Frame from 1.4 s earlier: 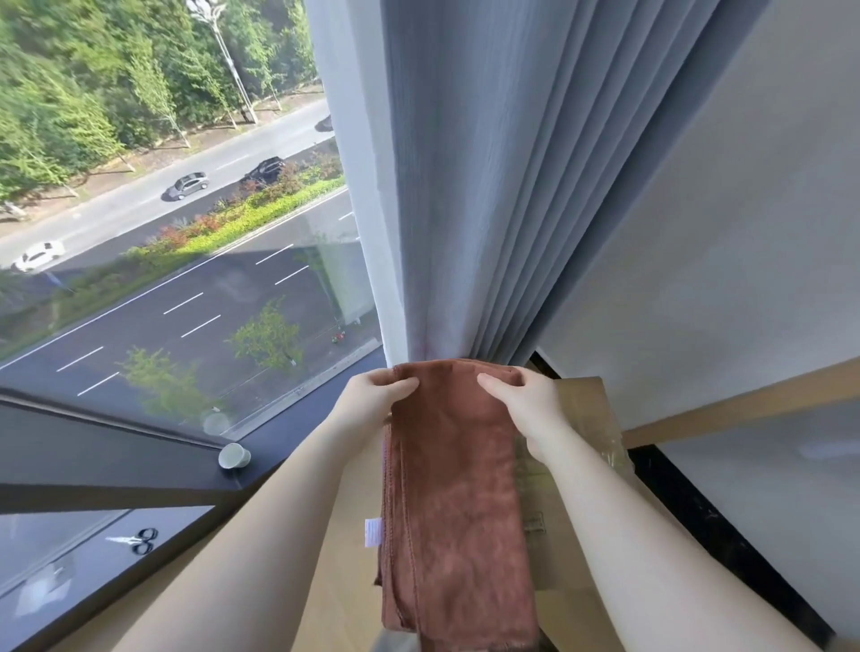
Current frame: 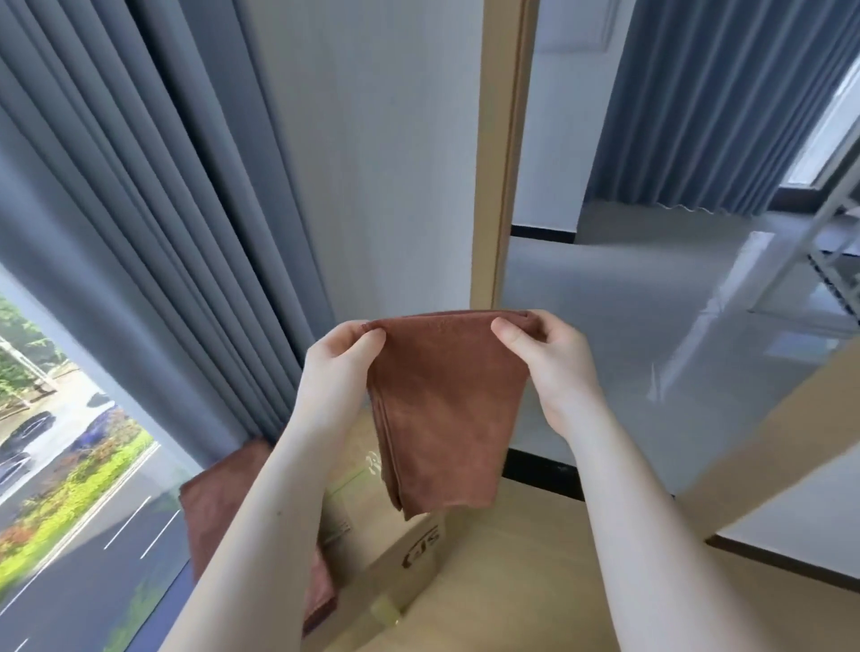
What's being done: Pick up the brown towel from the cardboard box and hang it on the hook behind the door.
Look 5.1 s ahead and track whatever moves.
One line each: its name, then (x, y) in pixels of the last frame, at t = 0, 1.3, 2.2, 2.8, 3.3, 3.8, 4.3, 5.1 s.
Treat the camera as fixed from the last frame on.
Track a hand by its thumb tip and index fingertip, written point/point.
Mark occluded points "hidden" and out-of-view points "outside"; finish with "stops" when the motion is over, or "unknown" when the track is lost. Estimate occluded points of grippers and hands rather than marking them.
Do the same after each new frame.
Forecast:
brown towel: (446, 407) outside hidden hidden hidden hidden hidden hidden
left hand: (378, 334)/(397, 332) outside unknown
right hand: (495, 321)/(496, 323) outside unknown

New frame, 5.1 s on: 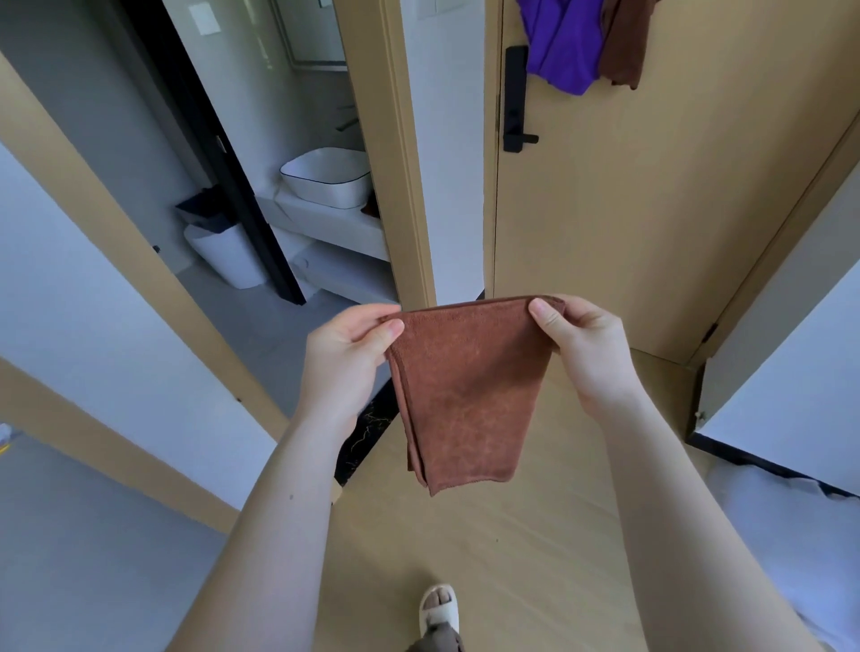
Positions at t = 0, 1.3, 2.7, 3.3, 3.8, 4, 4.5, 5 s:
brown towel: (469, 390) (539, 194) (640, 101) (637, 82) (664, 62) (678, 54) (693, 14) outside
left hand: (395, 324)/(398, 306) (507, 108)/(516, 95) (607, 55)/(615, 42) (603, 44)/(613, 33) (674, 19)/(674, 21) (690, 7)/(692, 6) outside outside
right hand: (535, 305)/(527, 305) (614, 107)/(606, 115) (695, 44)/(688, 49) (675, 18)/(671, 20) (688, 6)/(684, 0) outside outside outside

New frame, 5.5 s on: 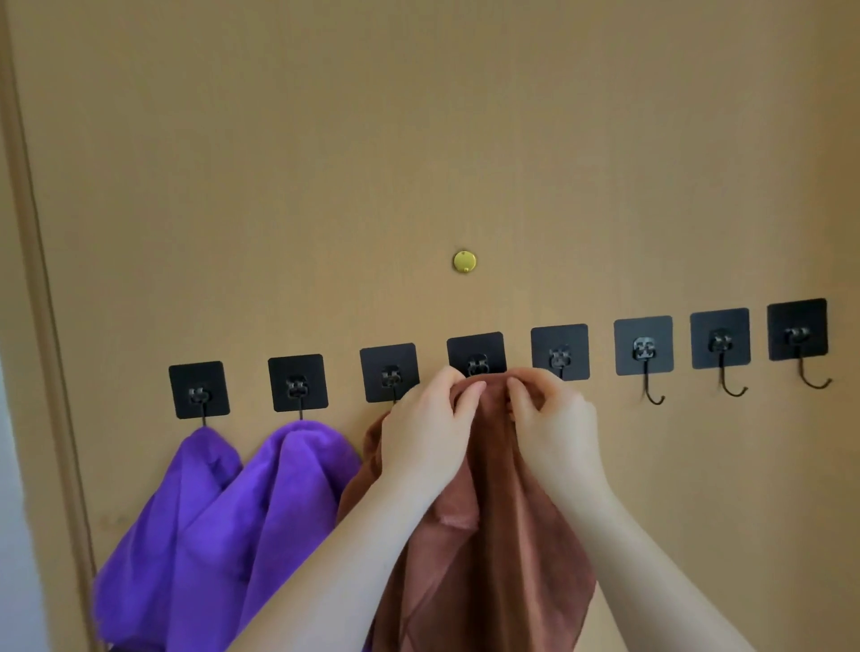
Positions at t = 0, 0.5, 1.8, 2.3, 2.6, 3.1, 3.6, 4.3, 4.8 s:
brown towel: (492, 538) (485, 533) (461, 572) (462, 570) (464, 562) (474, 559) (471, 524) (473, 534) (475, 535)
left hand: (475, 378)/(466, 392) (459, 397)/(458, 396) (488, 414)/(501, 418) (492, 415)/(503, 421) (493, 412)/(500, 414) (492, 412)/(498, 413) (493, 417)/(497, 411) (493, 419)/(489, 407) (492, 423)/(490, 405)
right hand: (518, 382)/(498, 378) (505, 400)/(506, 382) (499, 462)/(478, 471) (466, 465)/(434, 456) (467, 489)/(439, 474) (464, 539)/(442, 504) (464, 574)/(442, 544) (477, 619)/(456, 591) outside/(461, 639)

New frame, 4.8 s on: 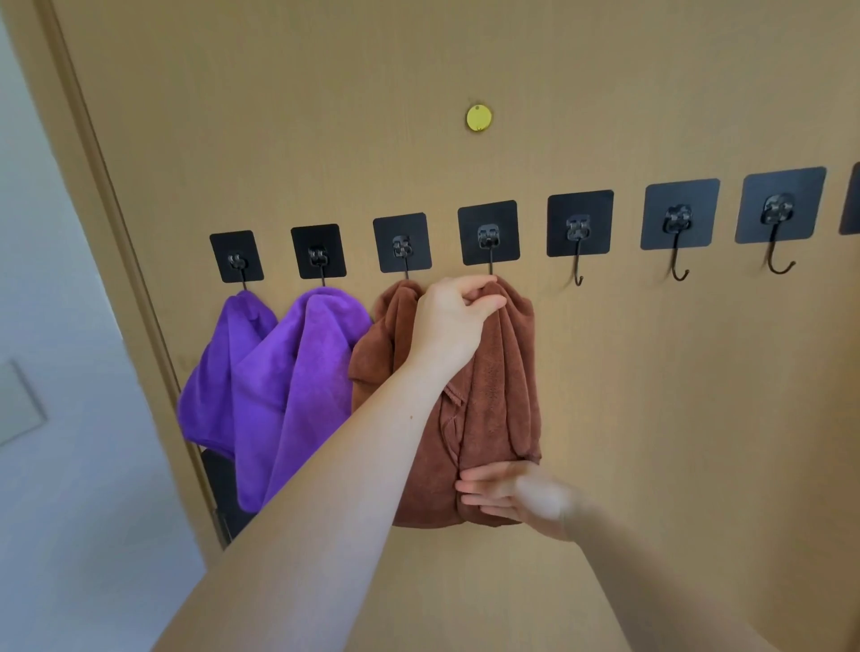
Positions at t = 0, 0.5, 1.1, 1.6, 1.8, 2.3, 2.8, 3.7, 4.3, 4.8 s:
left hand: (496, 294)/(499, 278) (496, 294)/(502, 283) (501, 294)/(497, 272) (491, 333)/(470, 301) (441, 381)/(431, 361) outside/(164, 641) unknown
right hand: (474, 490)/(462, 477) (490, 509)/(469, 499) (485, 531)/(477, 527) (427, 502)/(413, 494) (407, 499)/(395, 497) (219, 641)/outside unknown

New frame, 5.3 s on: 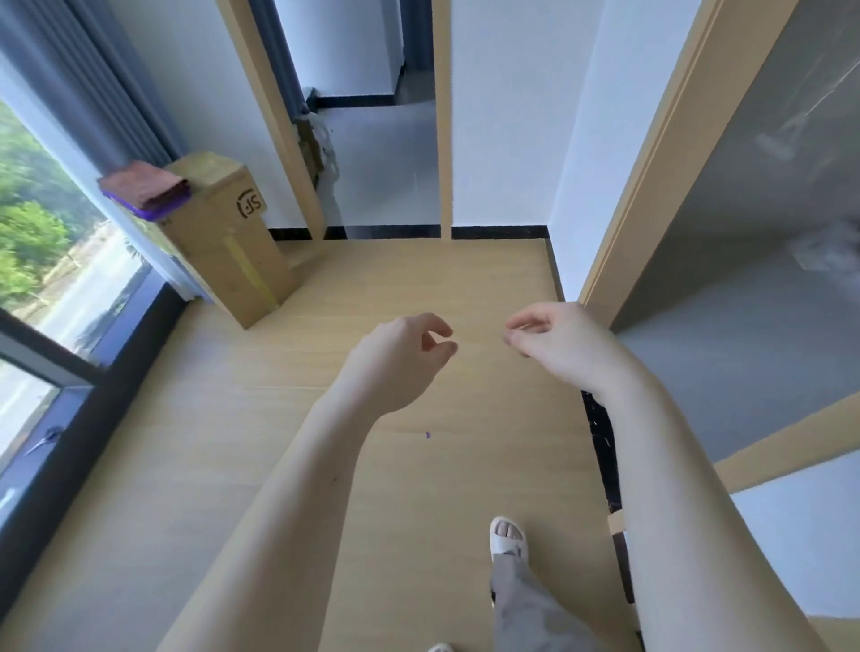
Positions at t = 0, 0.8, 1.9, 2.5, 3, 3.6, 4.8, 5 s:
left hand: (452, 339)/(450, 334) (405, 217)/(401, 221) (246, 159)/(246, 163) (252, 115)/(253, 122) (225, 110)/(230, 119) (161, 113)/(165, 122) (115, 111)/(123, 116) (116, 117)/(123, 123)
right hand: (505, 328)/(502, 325) (433, 212)/(430, 210) (265, 164)/(264, 161) (267, 113)/(265, 114) (236, 109)/(235, 113) (167, 106)/(169, 110) (131, 101)/(133, 105) (129, 107)/(130, 113)

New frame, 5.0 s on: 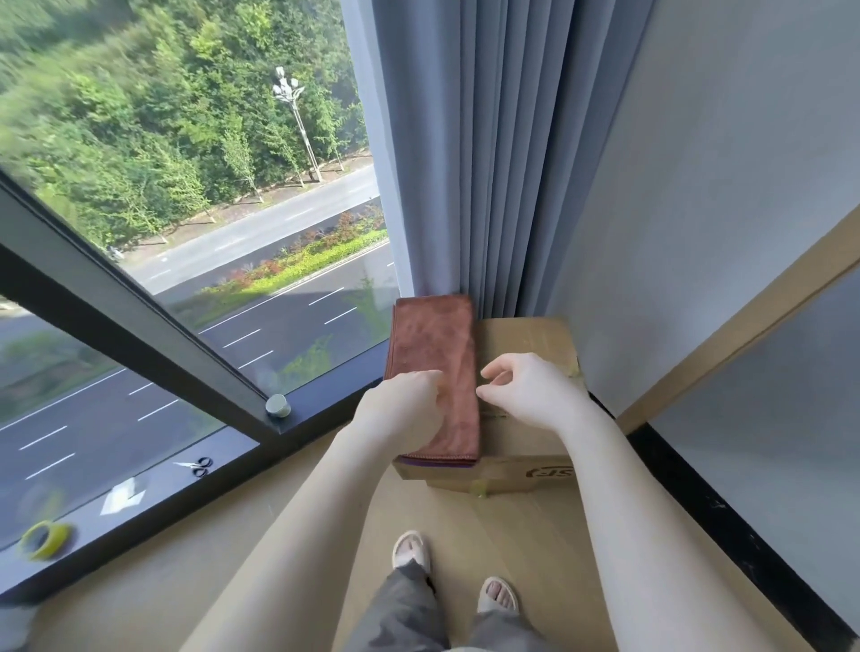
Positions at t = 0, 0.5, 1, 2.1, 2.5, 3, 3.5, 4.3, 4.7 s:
brown towel: (435, 366) (435, 366) (435, 366) (438, 395) (438, 392) (436, 380) (452, 362) (656, 368) (795, 475)
left hand: (438, 393)/(445, 396) (408, 344)/(420, 347) (409, 315)/(415, 320) (406, 303)/(408, 296) (413, 304)/(412, 306) (412, 307)/(413, 307) (455, 273)/(456, 276) (668, 294)/(667, 305) outside
right hand: (477, 385)/(478, 374) (445, 339)/(450, 336) (442, 311)/(447, 308) (459, 299)/(461, 293) (459, 301)/(458, 299) (468, 302)/(464, 298) (511, 285)/(510, 290) (772, 337)/(755, 344) outside

